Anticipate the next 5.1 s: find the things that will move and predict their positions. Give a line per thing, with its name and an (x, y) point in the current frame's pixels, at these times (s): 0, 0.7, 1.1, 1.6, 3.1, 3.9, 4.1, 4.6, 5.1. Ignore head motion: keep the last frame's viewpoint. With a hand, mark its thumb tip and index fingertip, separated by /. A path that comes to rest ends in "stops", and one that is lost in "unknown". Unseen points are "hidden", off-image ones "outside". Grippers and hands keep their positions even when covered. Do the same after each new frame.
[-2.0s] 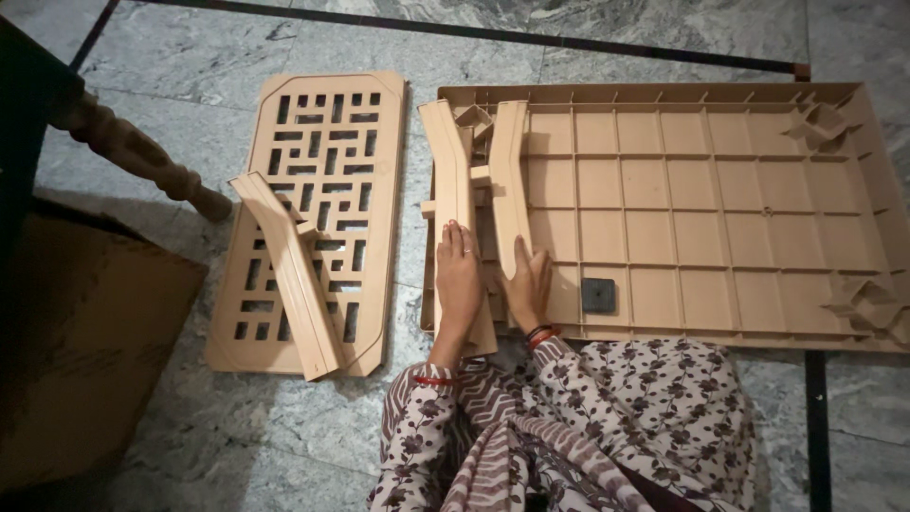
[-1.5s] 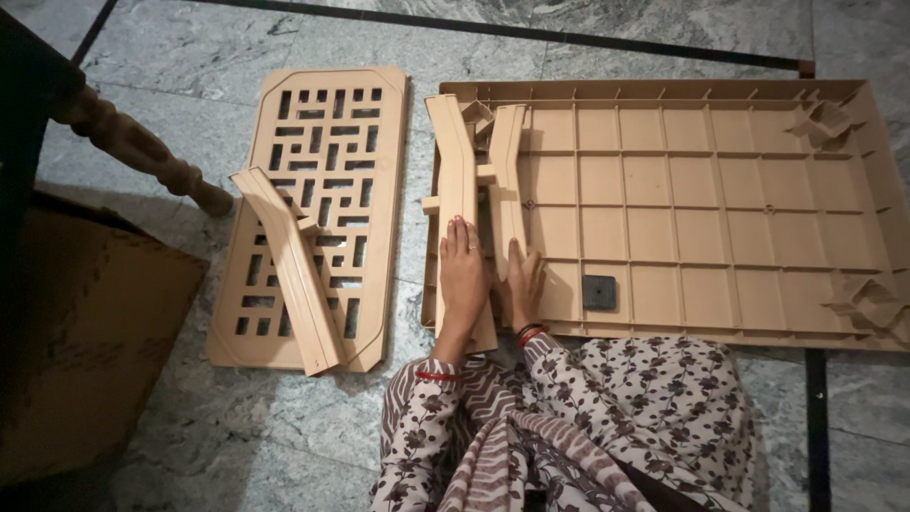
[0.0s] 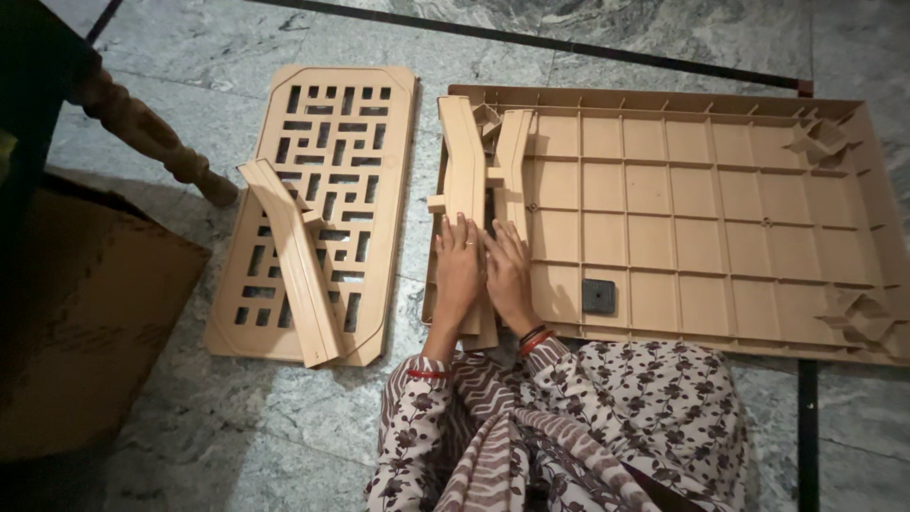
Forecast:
beige plastic table leg: (296, 260) (296, 260) (279, 252) (279, 241) (427, 134) (599, 182) (626, 208) (566, 166) (541, 208)
left hand: (482, 252)/(471, 219) (397, 268)/(381, 239) (292, 303)/(283, 286) (294, 309)/(294, 305) (427, 296)/(398, 256) (632, 267)/(587, 197) (649, 286)/(614, 216) (567, 197)/(556, 161) (445, 199)/(471, 164)
right hand: (490, 252)/(483, 227) (402, 267)/(389, 244) (296, 305)/(292, 288) (275, 307)/(305, 284) (429, 260)/(443, 207) (583, 289)/(630, 260) (585, 287)/(634, 259) (586, 302)/(634, 274) (693, 286)/(726, 265)

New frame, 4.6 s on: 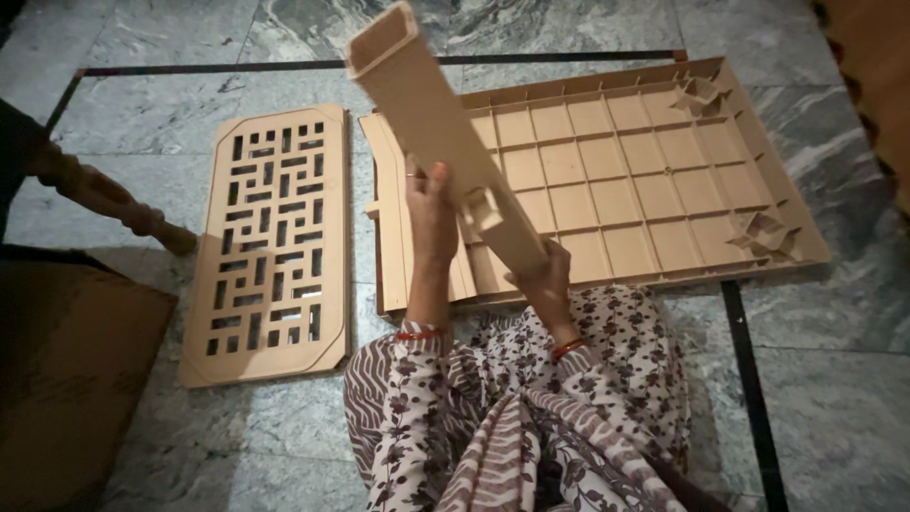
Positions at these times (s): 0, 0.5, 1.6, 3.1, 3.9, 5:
beige plastic table leg: (458, 154) (445, 194) (528, 231) (486, 252) (480, 235) (536, 160)
left hand: (440, 171)/(435, 146) (349, 198)/(370, 165) (545, 262)/(520, 219) (493, 280)/(484, 264) (445, 281)/(417, 253) (524, 220)/(460, 146)
right hand: (507, 272)/(542, 238) (581, 233)/(611, 211) (470, 290)/(521, 246) (501, 284)/(531, 225) (591, 234)/(634, 188) (522, 191)/(575, 127)

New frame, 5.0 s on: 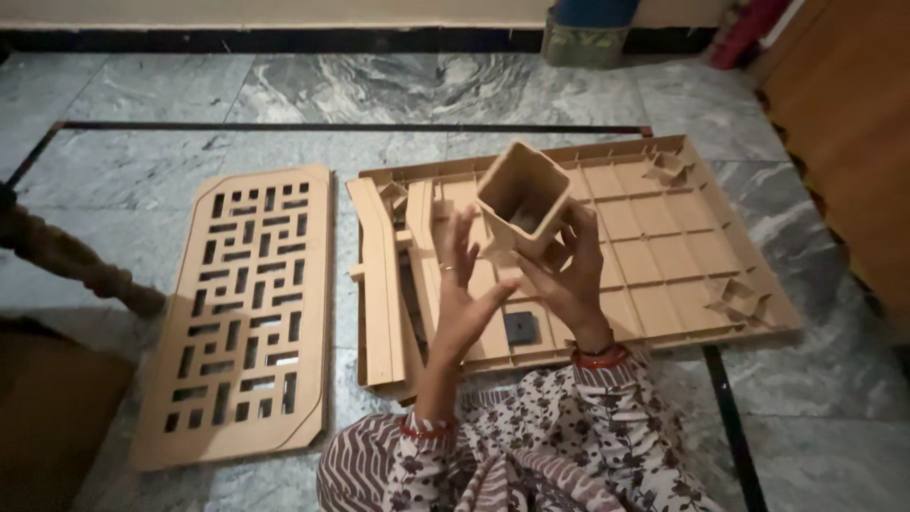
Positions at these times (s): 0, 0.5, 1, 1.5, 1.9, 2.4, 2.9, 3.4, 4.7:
beige plastic table leg: (526, 228) (495, 248) (495, 245) (489, 241) (481, 234) (480, 231) (484, 233) (489, 230) (505, 232)
black square foot cap: (520, 327) (520, 327) (520, 327) (520, 327) (520, 327) (510, 322) (560, 212) (578, 175) (567, 203)
left hand: (515, 281)/(452, 213) (505, 264)/(465, 211) (503, 256)/(464, 208) (502, 244)/(462, 200) (491, 239)/(449, 195) (489, 234)/(450, 190) (503, 225)/(446, 166) (506, 215)/(466, 168) (524, 226)/(460, 160)
right hand: (513, 255)/(560, 198) (485, 275)/(533, 222) (480, 276)/(528, 222) (537, 263)/(544, 253) (507, 331)/(502, 307) (502, 337)/(508, 308) (583, 208)/(563, 188) (625, 175)/(584, 131) (552, 241)/(573, 167)

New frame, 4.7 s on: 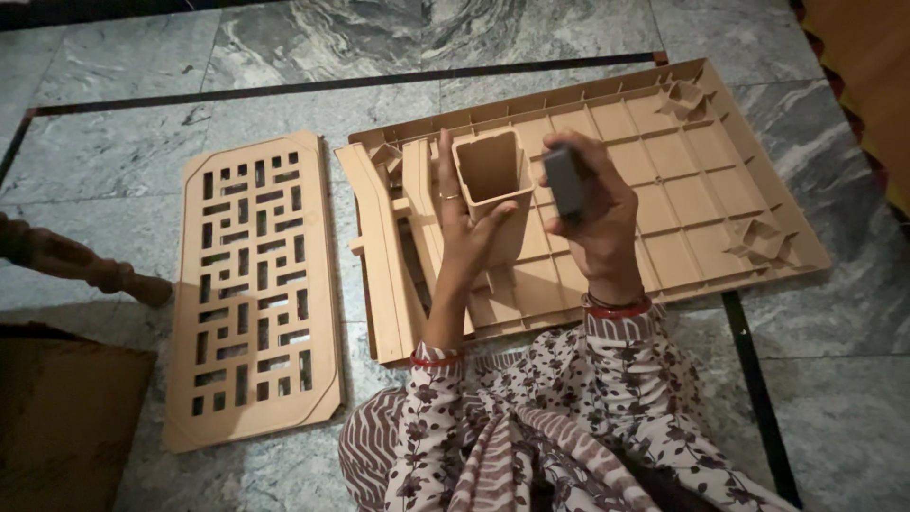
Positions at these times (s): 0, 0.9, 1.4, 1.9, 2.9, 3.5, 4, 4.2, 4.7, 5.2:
black square foot cap: (564, 182) (521, 186) (550, 177) (548, 171) (478, 179) (503, 152) (513, 135) (461, 185) (450, 184) (448, 190)
right hand: (549, 228)/(570, 139) (554, 203)/(569, 131) (525, 209)/(593, 127) (521, 211)/(642, 129) (508, 207)/(515, 142) (558, 170)/(541, 87) (531, 180)/(578, 74) (512, 202)/(496, 120) (488, 209)/(467, 139) (503, 215)/(463, 166)

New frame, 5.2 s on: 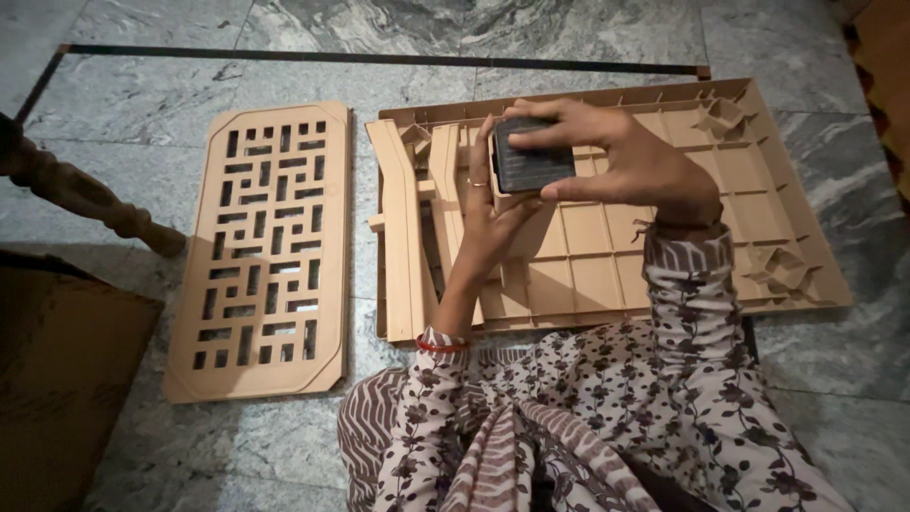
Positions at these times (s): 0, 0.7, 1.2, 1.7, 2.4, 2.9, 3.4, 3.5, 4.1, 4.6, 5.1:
black square foot cap: (533, 154) (540, 168) (549, 168) (611, 110) (534, 161) (542, 160) (540, 167) (538, 167) (543, 164) (620, 105) (575, 120)
left hand: (548, 201)/(491, 121) (556, 211)/(498, 130) (563, 211)/(509, 130) (555, 207)/(501, 125) (551, 208)/(497, 128) (558, 207)/(503, 124) (556, 207)/(503, 126) (558, 208)/(504, 126) (559, 201)/(506, 119) (548, 199)/(494, 119) (549, 201)/(495, 121)
right hand: (548, 201)/(515, 145) (554, 217)/(522, 167) (558, 209)/(538, 145) (602, 171)/(623, 62) (591, 165)/(502, 171) (553, 207)/(515, 152) (551, 211)/(512, 161) (550, 211)/(512, 162) (550, 207)/(510, 143) (658, 142)/(621, 45) (575, 181)/(568, 62)

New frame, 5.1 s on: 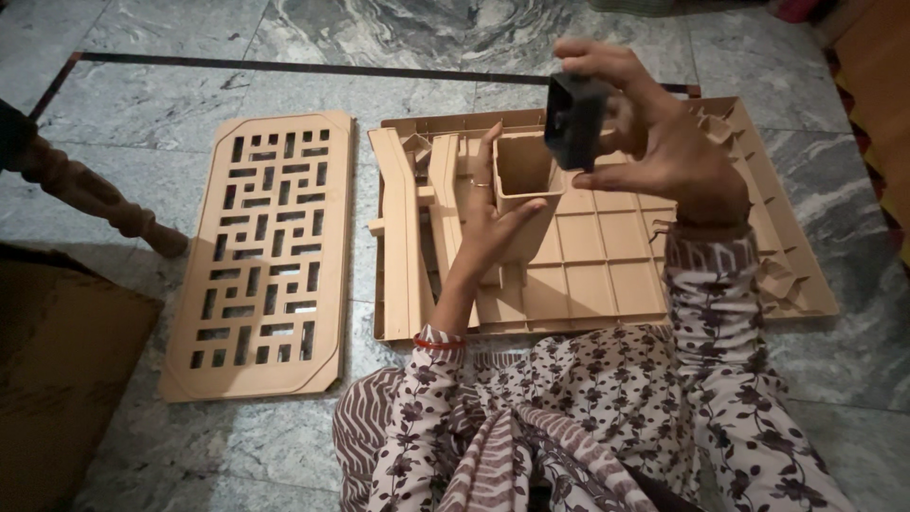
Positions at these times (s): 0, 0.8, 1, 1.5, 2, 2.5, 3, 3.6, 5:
black square foot cap: (576, 122) (538, 155) (536, 159) (533, 168) (528, 163) (525, 155) (526, 157) (514, 163) (544, 170)
left hand: (549, 204)/(498, 127) (556, 202)/(507, 126) (558, 203)/(508, 126) (559, 205)/(506, 129) (548, 199)/(496, 125) (542, 197)/(490, 123) (542, 195)/(489, 122) (535, 197)/(481, 128) (568, 217)/(503, 137)
right hand: (575, 180)/(570, 68) (520, 202)/(527, 114) (518, 195)/(522, 110) (503, 143)/(548, 129) (548, 205)/(528, 149) (543, 195)/(533, 143) (539, 200)/(525, 150) (530, 203)/(516, 157) (556, 177)/(530, 141)

